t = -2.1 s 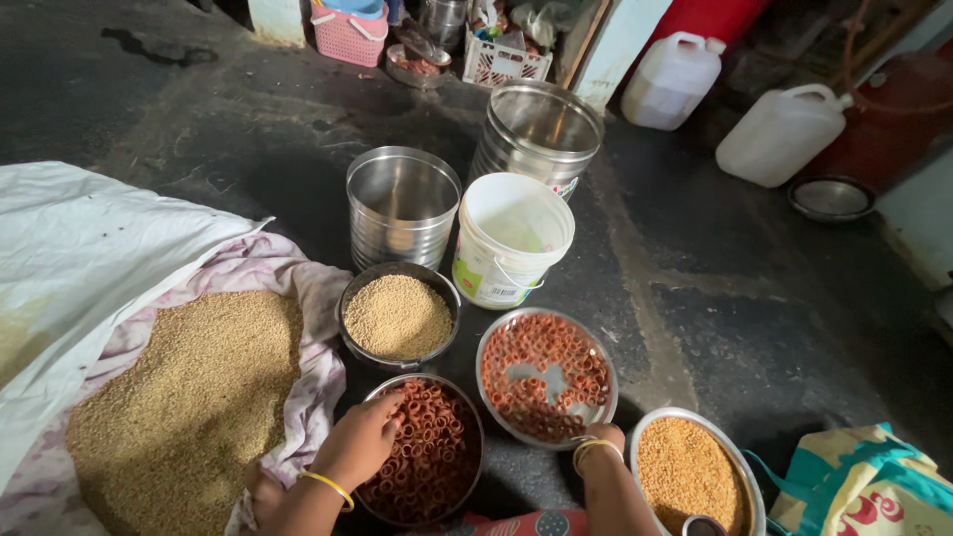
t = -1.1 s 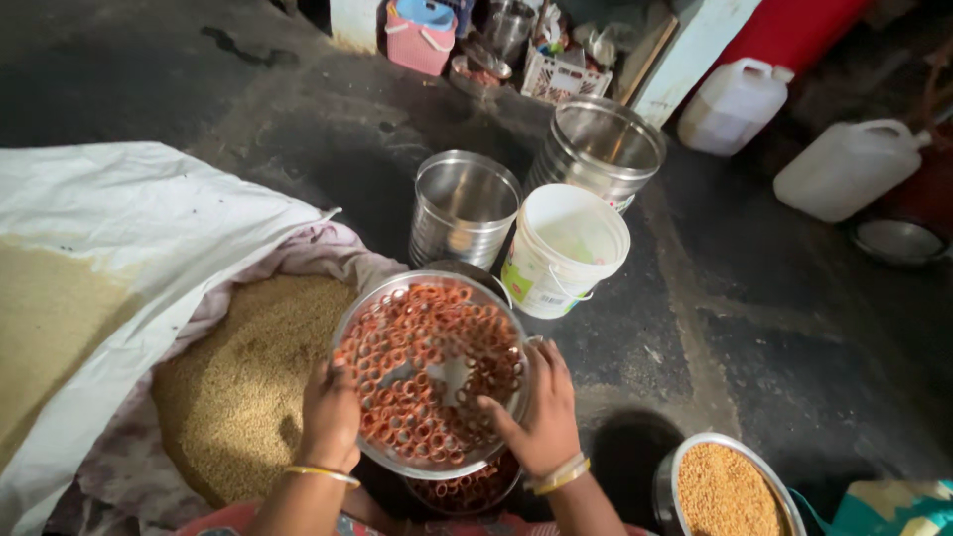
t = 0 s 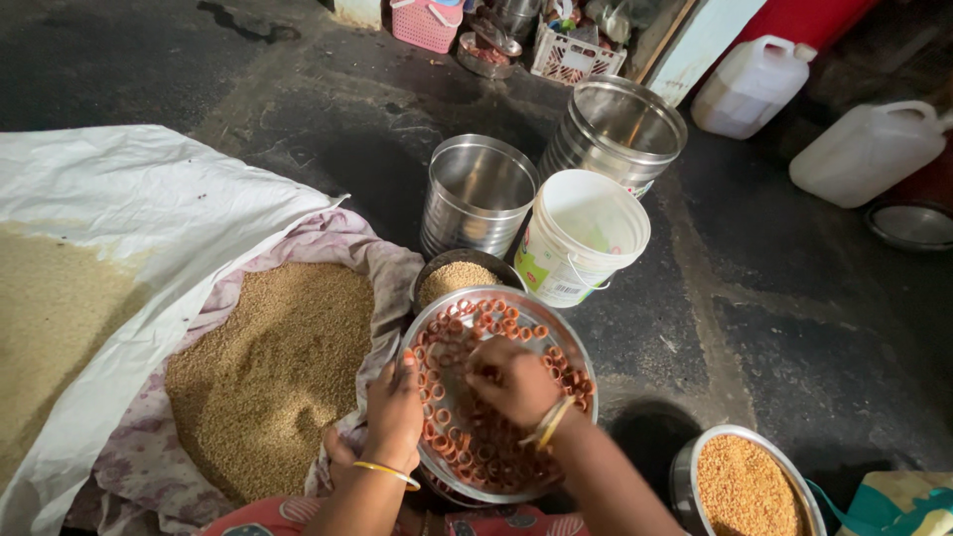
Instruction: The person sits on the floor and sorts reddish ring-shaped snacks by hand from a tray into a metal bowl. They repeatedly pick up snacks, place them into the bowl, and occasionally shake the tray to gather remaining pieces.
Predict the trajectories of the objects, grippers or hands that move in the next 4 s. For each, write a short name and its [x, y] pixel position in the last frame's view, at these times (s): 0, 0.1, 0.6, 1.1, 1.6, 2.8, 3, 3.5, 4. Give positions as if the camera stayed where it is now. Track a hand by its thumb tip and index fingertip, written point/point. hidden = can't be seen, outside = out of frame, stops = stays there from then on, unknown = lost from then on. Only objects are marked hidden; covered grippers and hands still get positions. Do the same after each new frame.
round steel tray: [497, 393] [496, 387] [495, 394] [491, 390] [480, 373] [415, 322] [421, 331] stops
reddish ring-shaped snacks: [488, 395] [490, 392] [486, 385] [482, 371] [471, 360] [415, 322] [420, 328] stops
left hand: [408, 357]/[415, 353] [406, 354]/[416, 350] [407, 361]/[417, 361] [405, 359]/[417, 356] [391, 347]/[401, 350] [322, 330]/[339, 323] [328, 332]/[348, 327] stops
right hand: [469, 386]/[468, 366] [487, 385]/[487, 354] [447, 440]/[468, 355] [466, 389]/[464, 367] [518, 328]/[517, 324] [532, 408]/[527, 390] [527, 408]/[520, 391] [536, 408]/[525, 389] [534, 390]/[527, 381]

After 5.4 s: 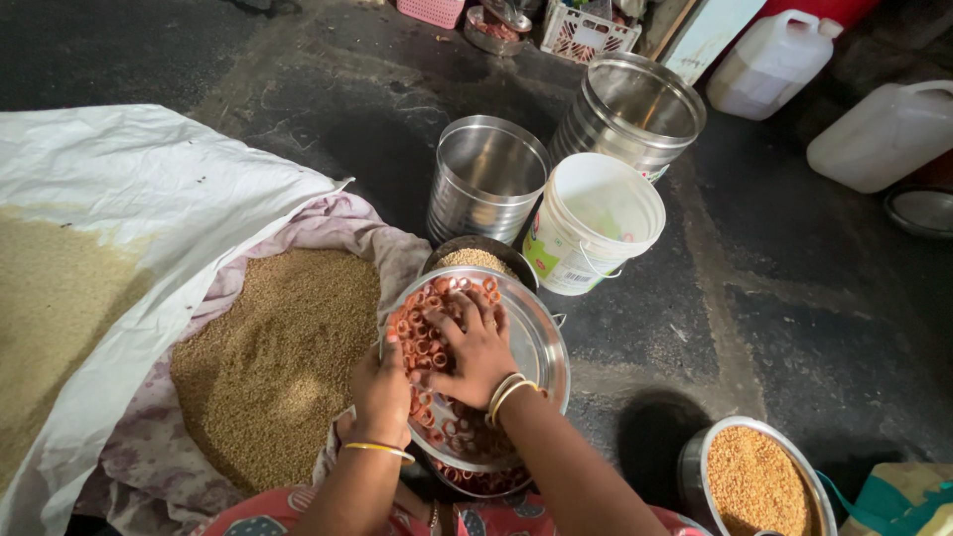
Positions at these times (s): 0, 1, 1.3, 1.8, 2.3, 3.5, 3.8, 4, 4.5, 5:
round steel tray: [476, 368] [503, 372] [513, 374] [447, 323] [421, 305] [376, 266] [380, 267] [394, 278] [447, 314] [464, 328]
reddish ring-shaped snacks: [444, 342] [476, 368] [493, 379] [435, 331] [415, 320] [372, 279] [376, 280] [389, 291] [432, 326] [449, 341]
left hand: [391, 334]/[411, 339] [422, 347]/[429, 355] [433, 348]/[437, 359] [360, 320]/[380, 325] [330, 314]/[346, 309] [286, 293]/[306, 279] [294, 293]/[312, 277] [302, 299]/[321, 284] [351, 316]/[378, 307] [379, 318]/[403, 327]
right hand: [419, 384]/[427, 308] [478, 343]/[482, 328] [520, 319]/[519, 318] [584, 332]/[578, 344] [515, 394]/[510, 385] [380, 371]/[374, 357] [393, 395]/[393, 385] [426, 387]/[426, 379] [552, 342]/[554, 325] [509, 329]/[521, 309]

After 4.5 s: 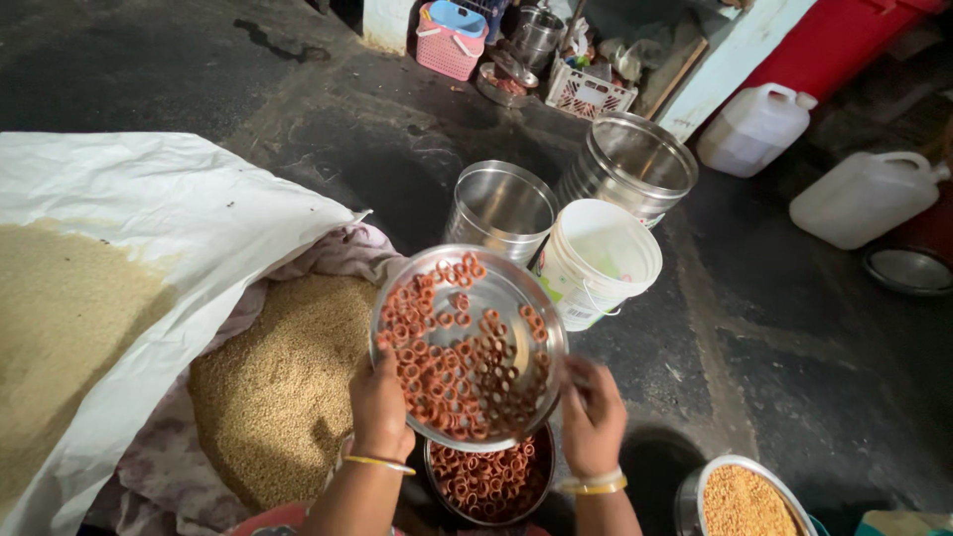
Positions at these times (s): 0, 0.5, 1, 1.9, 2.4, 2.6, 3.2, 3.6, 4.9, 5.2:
round steel tray: [468, 347] [480, 362] [469, 360] [458, 347] [473, 357] [472, 358] [471, 360] [473, 360] [492, 362] [483, 362]
reddish ring-shaped snacks: [453, 357] [464, 374] [456, 370] [443, 356] [456, 365] [455, 359] [454, 358] [455, 358] [472, 360] [465, 353]
left hand: [380, 343]/[403, 336] [402, 348]/[421, 359] [397, 354]/[413, 355] [386, 339]/[401, 342] [401, 345]/[415, 348] [401, 351]/[417, 355] [404, 356]/[417, 356] [406, 350]/[421, 355] [428, 351]/[433, 354] [423, 350]/[430, 352]
right hand: [565, 379]/[567, 362] [522, 365]/[532, 347] [482, 438]/[512, 378] [520, 450]/[517, 434] [470, 406]/[512, 355] [438, 413]/[498, 365] [476, 427]/[491, 394] [482, 434]/[496, 397] [464, 402]/[511, 341] [459, 418]/[488, 374]

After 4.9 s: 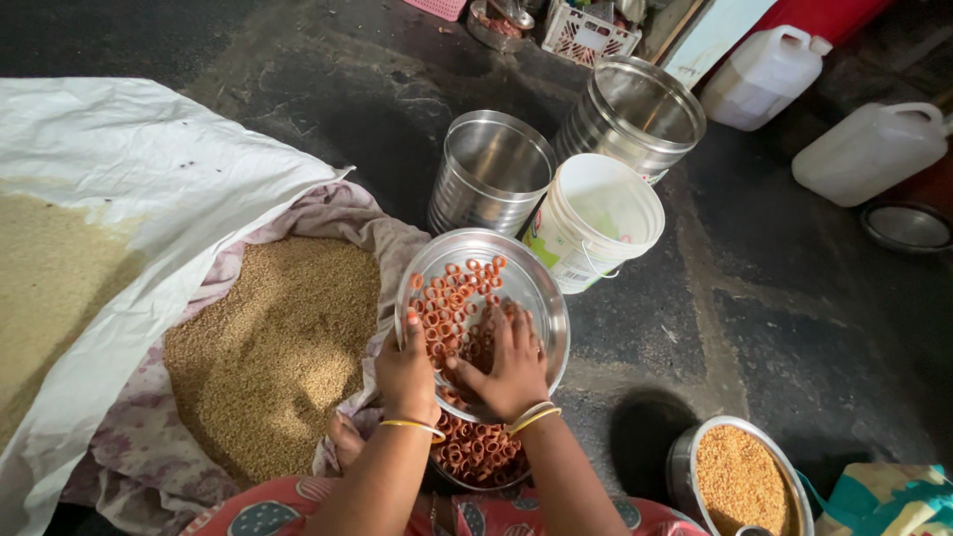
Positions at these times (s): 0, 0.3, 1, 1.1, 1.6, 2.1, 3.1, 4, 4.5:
round steel tray: [481, 325] [472, 324] [467, 321] [466, 322] [462, 318] [463, 317] [487, 331] [490, 328] [479, 330]
reddish ring-shaped snacks: [460, 322] [453, 315] [454, 317] [455, 319] [459, 326] [460, 329] [498, 340] [482, 378] [475, 370]
left hand: [412, 314]/[419, 315] [408, 312]/[415, 313] [403, 310]/[414, 319] [401, 310]/[411, 317] [398, 307]/[407, 312] [392, 304]/[405, 309] [400, 310]/[424, 331] [405, 308]/[423, 317] [400, 314]/[418, 321]
right hand: [452, 365]/[501, 302] [447, 382]/[477, 337] [470, 398]/[485, 365] [472, 401]/[483, 367] [481, 410]/[484, 389] [509, 392]/[514, 389] [437, 378]/[429, 348] [498, 345]/[492, 332] [460, 395]/[510, 335]

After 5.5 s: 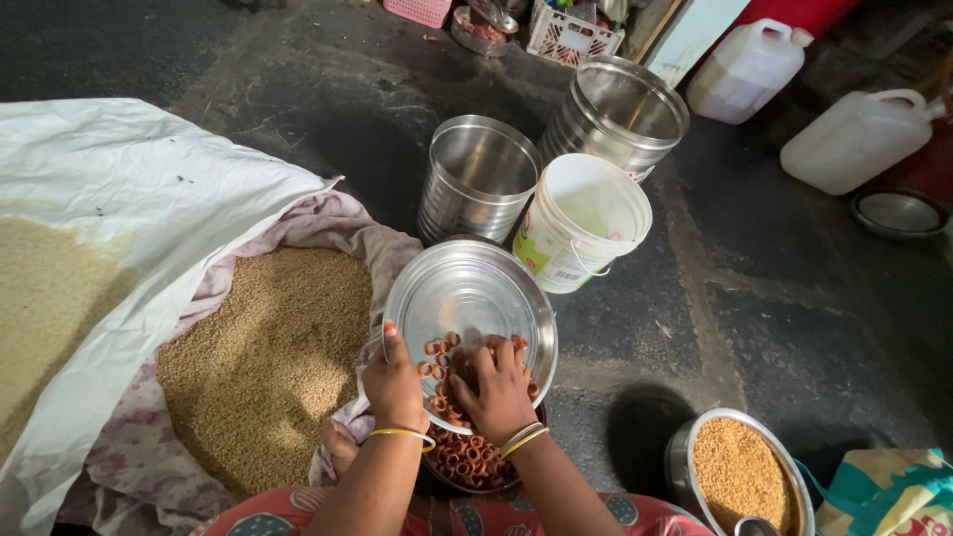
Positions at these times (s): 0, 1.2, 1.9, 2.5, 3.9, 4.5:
round steel tray: [471, 335] [479, 337] [475, 338] [470, 338] [479, 338] [452, 322]
reddish ring-shaped snacks: [462, 375] [500, 384] [503, 385] [503, 382] [497, 390] [493, 366]
left hand: [388, 325]/[403, 330] [389, 323]/[417, 333] [387, 326]/[409, 334] [382, 326]/[403, 333] [388, 324]/[419, 337] [356, 320]/[386, 333]
right hand: [456, 382]/[467, 352] [431, 410]/[425, 363] [429, 411]/[427, 388] [427, 415]/[426, 395] [510, 315]/[501, 342] [520, 399]/[509, 400]

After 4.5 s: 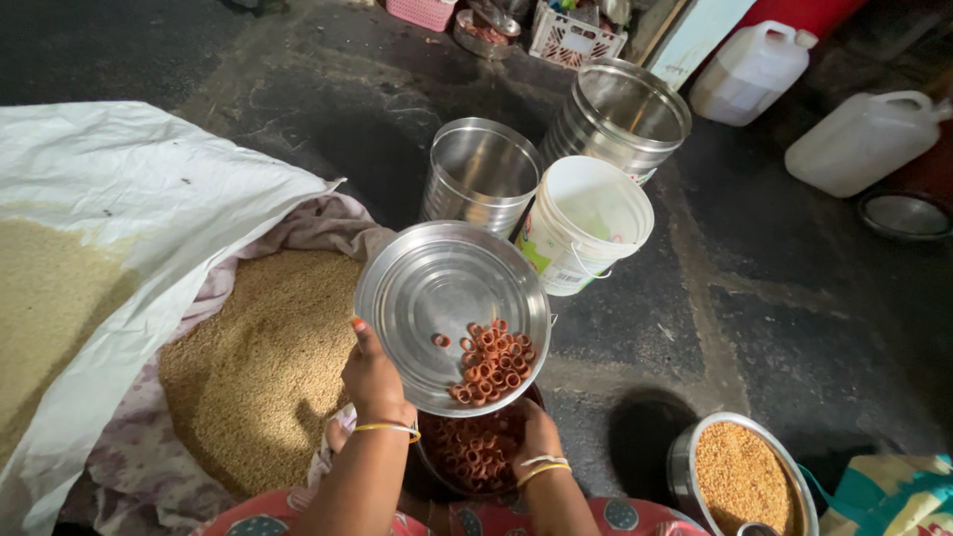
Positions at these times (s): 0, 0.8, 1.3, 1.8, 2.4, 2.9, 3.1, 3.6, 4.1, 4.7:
round steel tray: [451, 319] [444, 313] [465, 327] [460, 326] [454, 326] [442, 318] [456, 321] [470, 331] [467, 332] [463, 318]
reddish ring-shaped snacks: [491, 363] [489, 359] [498, 375] [487, 371] [478, 371] [467, 366] [478, 371] [477, 386] [471, 446] [471, 446]
left hand: [355, 317]/[385, 330] [347, 317]/[375, 318] [381, 323]/[400, 330] [376, 323]/[403, 335] [377, 317]/[387, 314] [361, 314]/[380, 313] [383, 316]/[399, 325] [401, 327]/[410, 328] [405, 330]/[409, 324] [395, 322]/[404, 323]
right hand: [520, 396]/[509, 397] [508, 391]/[505, 376] [466, 409]/[526, 337] [469, 400]/[505, 357] [505, 394]/[512, 381] [518, 388]/[517, 379] [503, 363]/[516, 346] [459, 383]/[474, 361] [442, 399]/[468, 380] [468, 403]/[477, 381]

